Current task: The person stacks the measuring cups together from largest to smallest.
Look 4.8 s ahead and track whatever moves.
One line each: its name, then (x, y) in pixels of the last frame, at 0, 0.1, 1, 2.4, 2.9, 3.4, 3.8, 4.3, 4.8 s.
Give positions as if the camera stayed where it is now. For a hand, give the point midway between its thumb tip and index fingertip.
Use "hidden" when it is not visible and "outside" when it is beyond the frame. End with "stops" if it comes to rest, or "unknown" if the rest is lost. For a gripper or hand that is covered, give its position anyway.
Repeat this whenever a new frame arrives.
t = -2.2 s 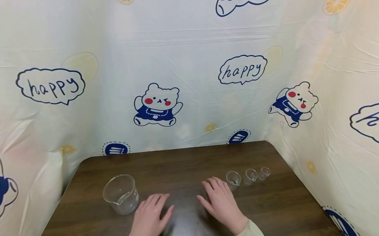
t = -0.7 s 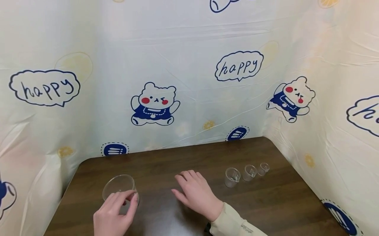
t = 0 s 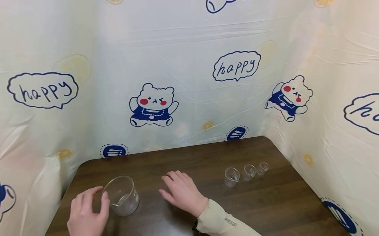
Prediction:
large clear glass beaker: (121, 196) (121, 196) (121, 196) (123, 196) (129, 195) (136, 194) (141, 194) (149, 193) (160, 193)
left hand: (95, 192) (93, 191) (95, 191) (107, 195) (114, 194) (122, 192) (128, 192) (136, 191) (148, 192)
right hand: (155, 186) (154, 186) (133, 191) (125, 192) (130, 190) (138, 188) (144, 188) (151, 188) (162, 189)

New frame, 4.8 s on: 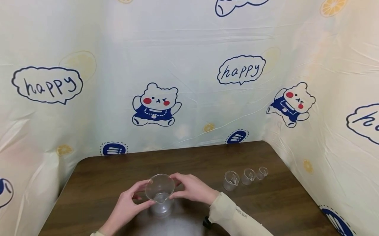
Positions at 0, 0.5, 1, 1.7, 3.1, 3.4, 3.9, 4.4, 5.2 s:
large clear glass beaker: (160, 193) (169, 194) (176, 200) (180, 207) (183, 212) stops
left hand: (148, 192) (157, 194) (163, 198) (168, 207) (172, 211) stops
right hand: (162, 189) (170, 190) (176, 196) (182, 204) (184, 209) (183, 209) (184, 209) (190, 202) (228, 176)

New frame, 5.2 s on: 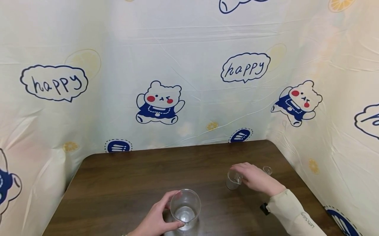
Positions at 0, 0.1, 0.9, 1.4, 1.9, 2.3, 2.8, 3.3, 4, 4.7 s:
medium clear glass beaker: (234, 180) (234, 180) (234, 180) (234, 181) (233, 182) (232, 184) (231, 185) (230, 187) (224, 188) (215, 191)
right hand: (231, 174) (232, 174) (230, 178) (229, 180) (228, 182) (228, 184) (227, 185) (225, 186) (219, 186) (211, 188)

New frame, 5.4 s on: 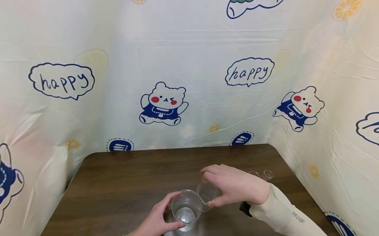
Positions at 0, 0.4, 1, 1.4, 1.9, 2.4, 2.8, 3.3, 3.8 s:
medium clear glass beaker: (207, 195) (200, 197) (192, 201) (189, 205) (187, 207) (186, 209) stops
right hand: (201, 194) (195, 195) (187, 201) (184, 204) (181, 208) (180, 210) stops

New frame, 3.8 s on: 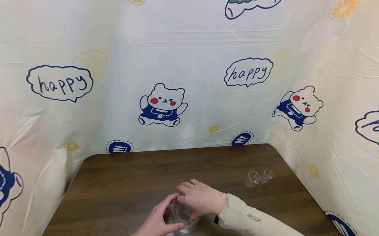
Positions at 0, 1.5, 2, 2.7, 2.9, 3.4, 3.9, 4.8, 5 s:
right hand: (180, 212) (180, 209) (184, 202) (195, 197) (199, 194) (211, 188) (226, 182) (240, 180) (244, 179)

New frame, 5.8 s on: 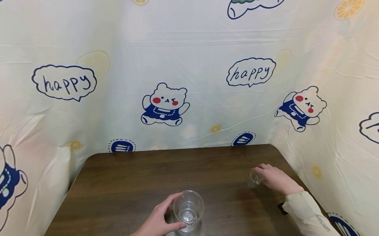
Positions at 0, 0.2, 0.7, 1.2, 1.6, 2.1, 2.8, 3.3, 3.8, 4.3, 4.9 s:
small clear glass beaker: (254, 180) (254, 180) (254, 180) (254, 180) (254, 180) (254, 181) (251, 182) (247, 184) (245, 185) (241, 186) (237, 189)
right hand: (252, 177) (253, 178) (252, 178) (251, 178) (251, 181) (251, 182) (248, 182) (243, 183) (240, 184) (237, 186) (233, 188)

